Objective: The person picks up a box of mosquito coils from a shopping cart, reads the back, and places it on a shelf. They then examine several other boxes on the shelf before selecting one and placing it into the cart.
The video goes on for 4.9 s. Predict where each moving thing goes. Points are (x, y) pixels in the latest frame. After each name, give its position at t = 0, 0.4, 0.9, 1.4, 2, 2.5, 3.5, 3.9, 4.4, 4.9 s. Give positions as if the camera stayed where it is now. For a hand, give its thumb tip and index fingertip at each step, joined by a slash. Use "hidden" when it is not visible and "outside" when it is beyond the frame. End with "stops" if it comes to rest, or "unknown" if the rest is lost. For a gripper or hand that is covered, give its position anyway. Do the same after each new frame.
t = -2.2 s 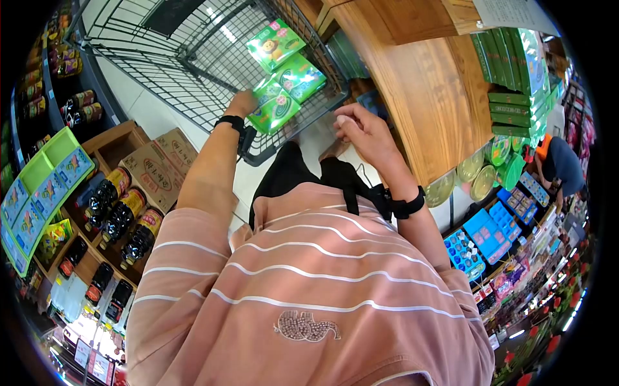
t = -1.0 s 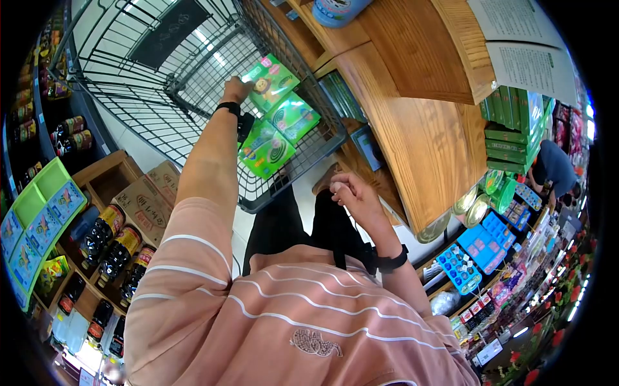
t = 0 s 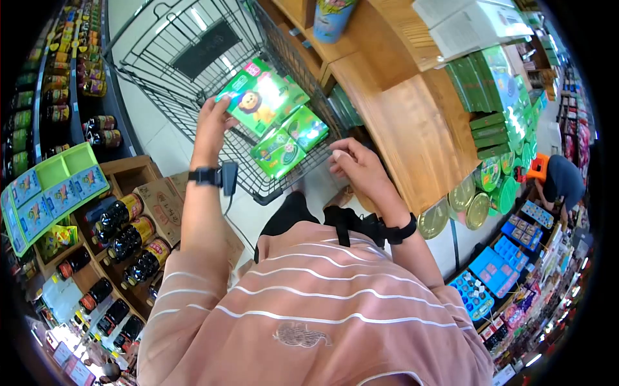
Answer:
green mosquito coil box with lion: (256, 96) (453, 211) (500, 194) (485, 125) (476, 104) (468, 93) (461, 86) (457, 83) (439, 88) (439, 88)
left hand: (226, 96)/(230, 96) (297, 127)/(293, 117) (449, 148)/(438, 131) (458, 98)/(444, 81) (443, 97)/(433, 86) (439, 94)/(423, 82) (434, 94)/(426, 87) (437, 96)/(427, 86) (393, 122)/(385, 123) (277, 126)/(276, 126)
right hand: (333, 155)/(328, 150) (394, 160)/(377, 149) (457, 180)/(447, 163) (466, 196)/(457, 182) (452, 185)/(441, 173) (447, 178)/(435, 166) (459, 182)/(451, 170) (461, 181)/(454, 170) (454, 184)/(446, 173) (396, 186)/(384, 176)

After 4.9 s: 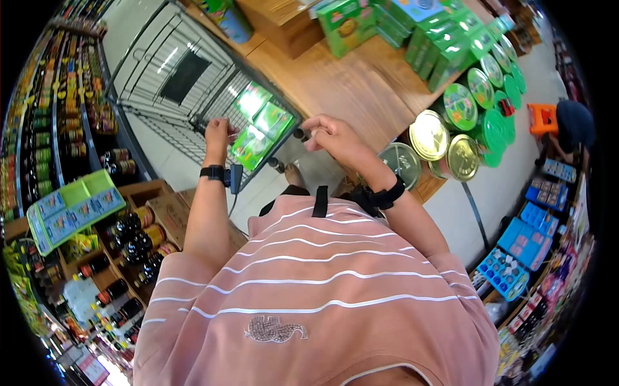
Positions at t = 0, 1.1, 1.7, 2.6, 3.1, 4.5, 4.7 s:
green mosquito coil box with lion: (251, 100) (256, 101) (257, 101) (222, 99) (219, 127) (344, 105) (346, 105)
left hand: (226, 118)/(228, 118) (243, 104)/(233, 101) (242, 100)/(243, 106) (206, 98)/(208, 101) (183, 133)/(192, 131) (316, 139)/(314, 125) (319, 137)/(318, 123)
right hand: (314, 132)/(305, 128) (279, 141)/(279, 144) (279, 146)/(280, 150) (269, 143)/(270, 144) (259, 114)/(257, 114) (407, 129)/(387, 111) (409, 128)/(390, 109)

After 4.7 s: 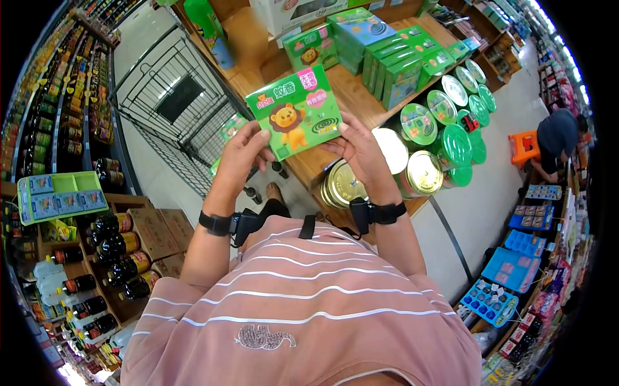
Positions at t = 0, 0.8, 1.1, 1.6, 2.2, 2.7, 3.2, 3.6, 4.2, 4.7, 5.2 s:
green mosquito coil box with lion: (295, 112) (297, 99) (295, 102) (296, 100) (303, 83) (320, 61) stops
left hand: (266, 131)/(270, 126) (269, 114)/(274, 111) (268, 114)/(272, 113) (271, 110)/(277, 117) (277, 95)/(284, 98) (307, 70)/(301, 72) (309, 70)/(299, 70) (308, 67)/(297, 68) (195, 118)/(198, 124) (221, 138)/(222, 142) (231, 137)/(234, 141)
right hand: (344, 124)/(331, 113) (341, 118)/(332, 107) (338, 117)/(329, 107) (338, 119)/(330, 106) (348, 103)/(342, 90) (339, 94)/(346, 86) (320, 94)/(326, 83) (315, 92)/(319, 82) (271, 121)/(267, 121) (236, 143)/(237, 147) (237, 145)/(238, 151)

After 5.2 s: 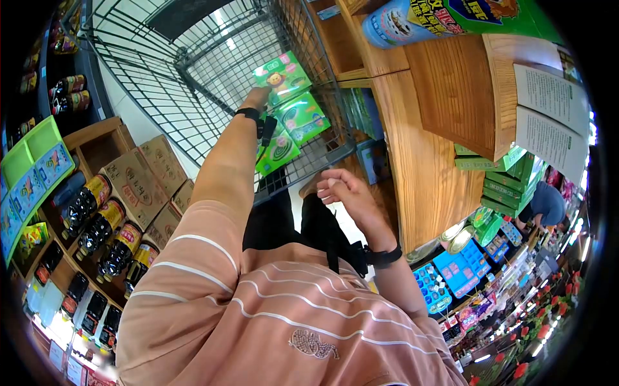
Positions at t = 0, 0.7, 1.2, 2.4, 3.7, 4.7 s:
green mosquito coil box with lion: (281, 78) (284, 74) (250, 76) (464, 302) (467, 303) (467, 295)
left hand: (271, 86)/(272, 91) (279, 75)/(277, 80) (235, 83)/(236, 78) (437, 305)/(440, 272) (441, 301)/(439, 275) (442, 296)/(440, 271)
right hand: (331, 180)/(322, 177) (330, 181)/(321, 177) (337, 197)/(326, 188) (470, 277)/(469, 261) (471, 283)/(471, 267) (471, 273)/(471, 258)

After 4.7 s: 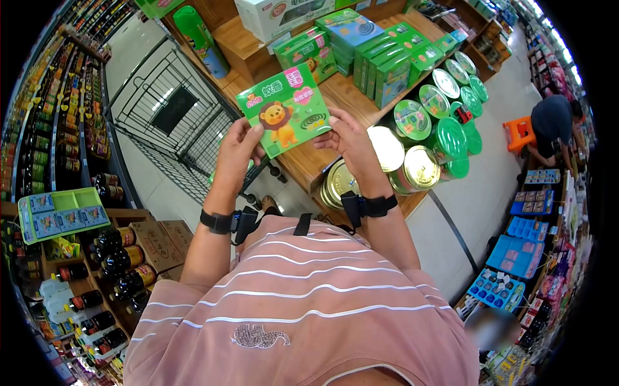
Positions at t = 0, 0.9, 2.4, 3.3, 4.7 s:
green mosquito coil box with lion: (285, 110) (291, 100) (284, 102) (250, 108) (309, 89)
left hand: (261, 126)/(262, 122) (262, 112)/(267, 106) (255, 114)/(260, 107) (257, 111)/(277, 106) (289, 94)/(285, 99)
right hand: (332, 119)/(320, 111) (343, 117)/(332, 107) (337, 120)/(325, 109) (285, 162)/(269, 136) (343, 99)/(341, 92)

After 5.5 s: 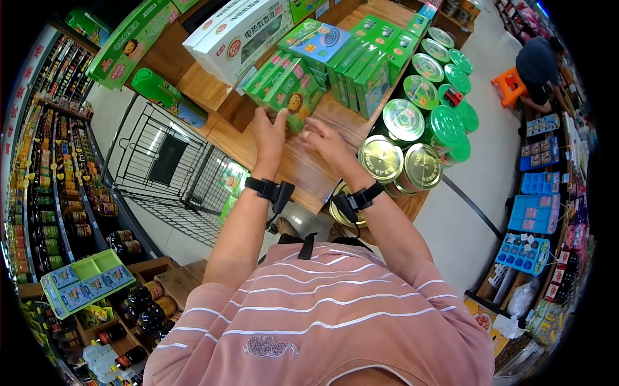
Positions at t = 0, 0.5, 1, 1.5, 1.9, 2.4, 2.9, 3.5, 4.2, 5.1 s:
green mosquito coil box with lion: (233, 179) (233, 179) (233, 179) (233, 179) (233, 177) (232, 175) (187, 170) (188, 182) (230, 158) (266, 149)
left hand: (286, 109)/(273, 110) (280, 106)/(268, 110) (176, 171)/(184, 173) (215, 181)/(214, 183) (225, 179)/(219, 179) (225, 177)/(218, 179) (178, 176)/(181, 178) (159, 176)/(171, 173) (199, 171)/(209, 158) (231, 161)/(235, 150)
right hand: (305, 132)/(306, 120) (298, 133)/(297, 123) (247, 166)/(246, 166) (230, 166)/(224, 159) (234, 169)/(227, 163) (235, 168)/(228, 163) (232, 168)/(225, 163) (214, 168)/(211, 167) (276, 151)/(265, 144) (317, 146)/(303, 139)

